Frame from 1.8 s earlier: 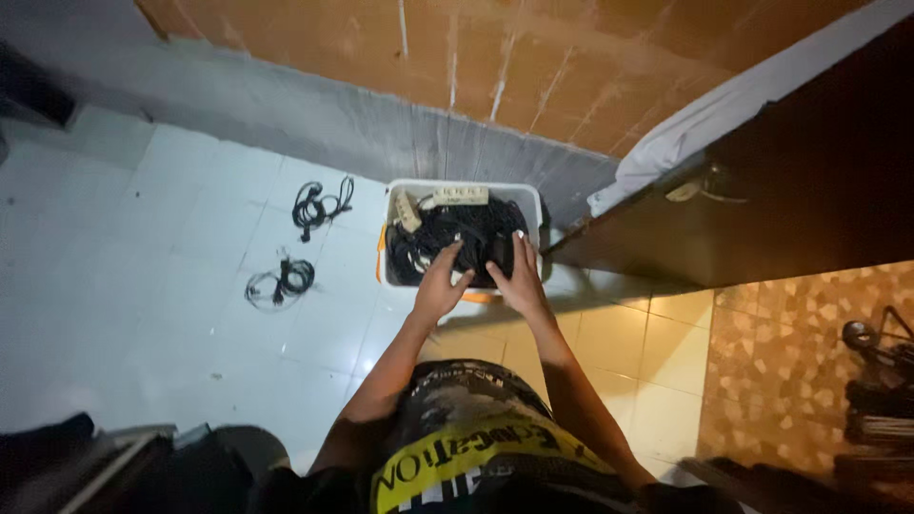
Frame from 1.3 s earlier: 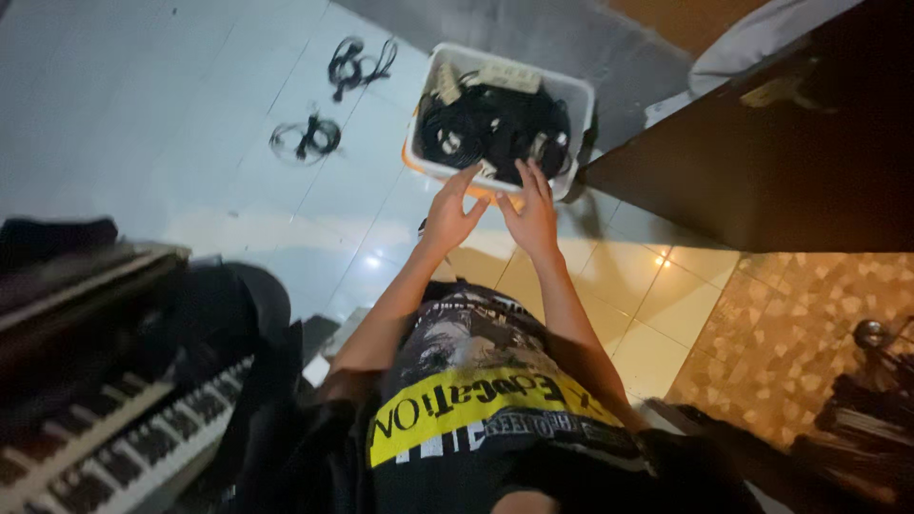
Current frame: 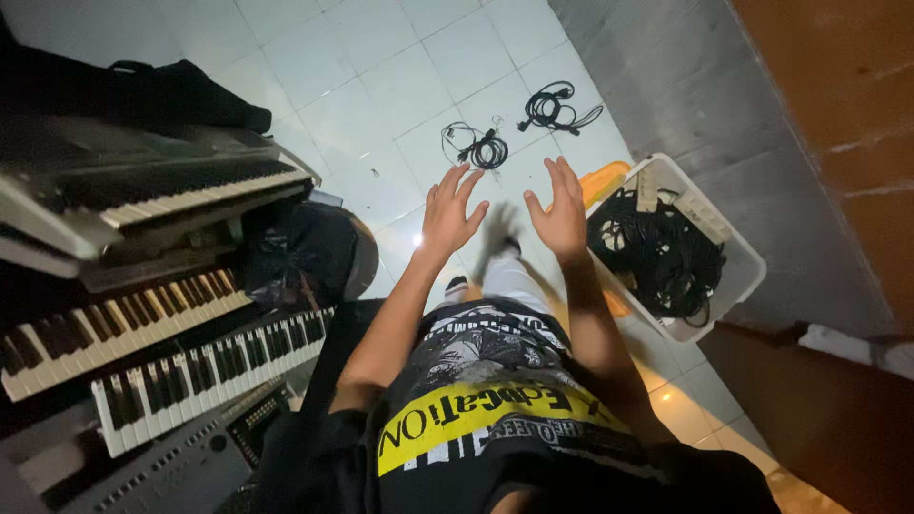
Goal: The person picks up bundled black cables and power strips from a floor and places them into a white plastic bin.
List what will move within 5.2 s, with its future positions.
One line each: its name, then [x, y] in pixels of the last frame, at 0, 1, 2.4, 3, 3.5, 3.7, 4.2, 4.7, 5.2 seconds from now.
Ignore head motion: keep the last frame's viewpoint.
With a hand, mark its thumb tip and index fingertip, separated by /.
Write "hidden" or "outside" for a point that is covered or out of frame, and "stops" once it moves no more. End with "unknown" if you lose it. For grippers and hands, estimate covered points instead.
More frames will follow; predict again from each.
coiled black power cable: [477, 147] [477, 147] [480, 142] [478, 143] [472, 129] [483, 98] [513, 123] [529, 271] [501, 308]
left hand: [486, 206]/[479, 173] [483, 93]/[479, 62] [479, 124]/[479, 115] [470, 120]/[470, 109] [458, 100]/[476, 77] [487, 74]/[508, 59] [515, 150]/[519, 156] [510, 193]/[501, 199] [498, 304]/[503, 307]
right hand: [528, 195]/[549, 160] [514, 74]/[529, 51] [495, 144]/[502, 142] [481, 146]/[492, 143] [489, 106]/[493, 107] [508, 85]/[515, 81] [538, 137]/[551, 132] [542, 289]/[549, 296] [505, 316]/[502, 312]

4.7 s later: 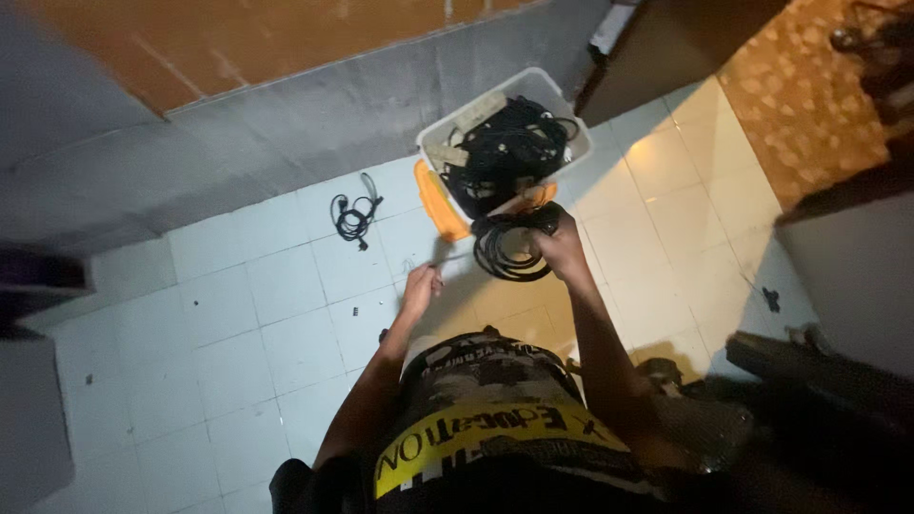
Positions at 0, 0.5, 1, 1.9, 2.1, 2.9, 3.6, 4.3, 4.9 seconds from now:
coiled black power cable: [511, 244] [553, 262] [580, 251] [547, 172] [535, 149] [557, 47] [560, 29] [570, 63] [550, 66]
left hand: [436, 267]/[443, 274] [549, 271]/[551, 265] [569, 269]/[574, 260] [520, 193]/[529, 179] [512, 172]/[513, 154] [548, 60]/[532, 63] [558, 24]/[531, 18] [586, 102]/[569, 94] [501, 90]/[507, 93]
right hand: [529, 232]/[534, 223] [558, 257]/[554, 260] [579, 245]/[582, 243] [565, 161]/[566, 163] [553, 135]/[551, 139] [568, 40]/[571, 31] [568, 44]/[567, 42] [574, 80]/[568, 88] [551, 87]/[545, 69]

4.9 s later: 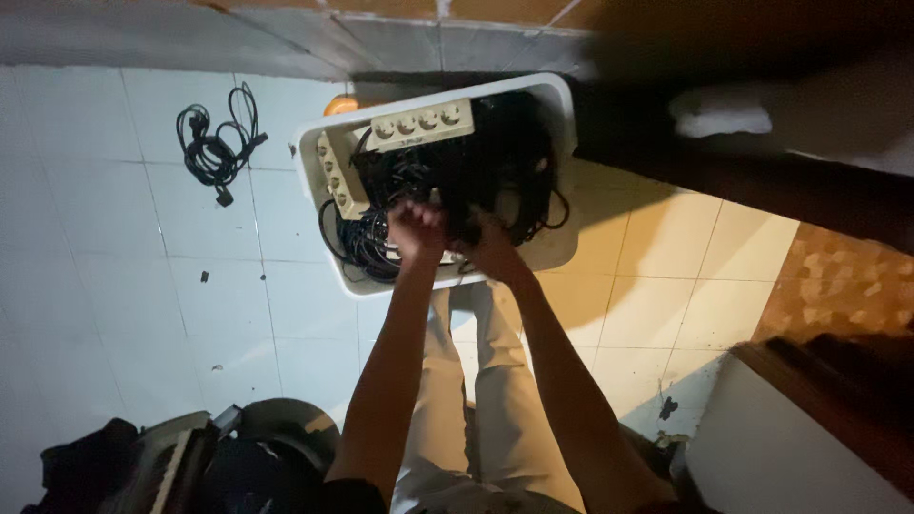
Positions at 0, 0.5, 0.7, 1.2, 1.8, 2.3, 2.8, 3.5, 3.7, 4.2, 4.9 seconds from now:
coiled black power cable: [478, 211] [456, 226] [453, 223] [460, 215] hidden hidden hidden hidden hidden hidden hidden
left hand: [402, 203]/[408, 213] [407, 220]/[424, 213] [436, 254]/[458, 259] [415, 192]/[416, 181] [439, 273]/[429, 243] [347, 338]/[325, 290] [353, 421]/[305, 387] outside outside outside outside
right hand: [461, 247]/[471, 212] [466, 210]/[461, 203] [508, 167]/[495, 165] [483, 204]/[490, 196] [466, 252]/[496, 222] [375, 326]/[404, 271] [382, 424]/[382, 375] outside/[249, 496] outside outside outside

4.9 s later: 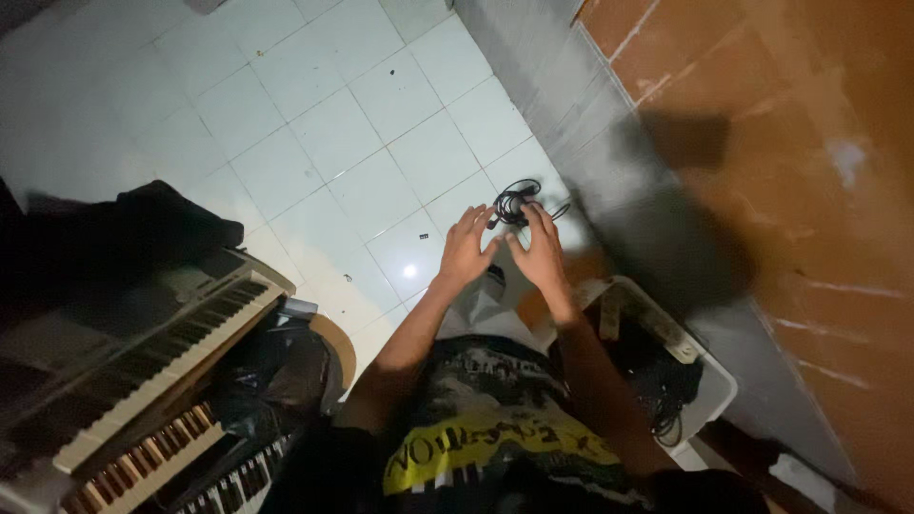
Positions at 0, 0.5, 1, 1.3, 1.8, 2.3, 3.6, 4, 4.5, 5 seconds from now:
loosely bundled black power cable: [521, 204] [521, 204] [521, 204] [521, 204] [516, 238] [496, 275] [539, 147] [539, 157] [535, 139] [558, 133]
left hand: [498, 241]/[491, 208] [482, 187]/[482, 163] [484, 195]/[487, 176] [484, 208]/[485, 188] [483, 220]/[483, 204] [484, 212]/[484, 202] [522, 114]/[534, 132] [533, 130]/[550, 143] [533, 130]/[549, 136] [548, 127]/[564, 130]
right hand: [510, 235]/[526, 205] [486, 181]/[504, 160] [500, 195]/[513, 185] [491, 210]/[503, 197] [491, 207]/[501, 199] [497, 224]/[505, 222] [552, 125]/[550, 122] [552, 146]/[554, 135] [533, 149]/[544, 132] [549, 139]/[568, 124]

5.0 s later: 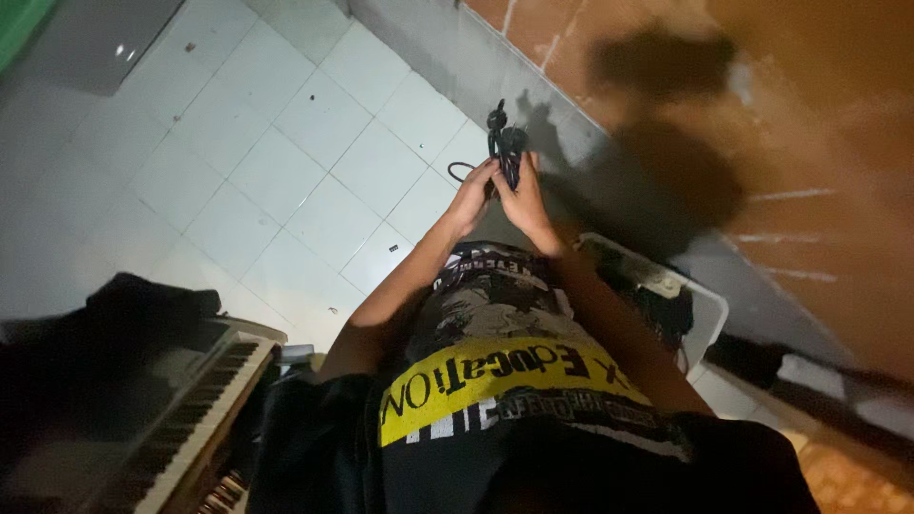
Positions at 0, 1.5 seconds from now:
loosely bundled black power cable: [503, 151] [502, 383]
left hand: [494, 162]/[510, 159] [482, 350]/[504, 345]
right hand: [498, 173]/[512, 153] [480, 375]/[491, 374]

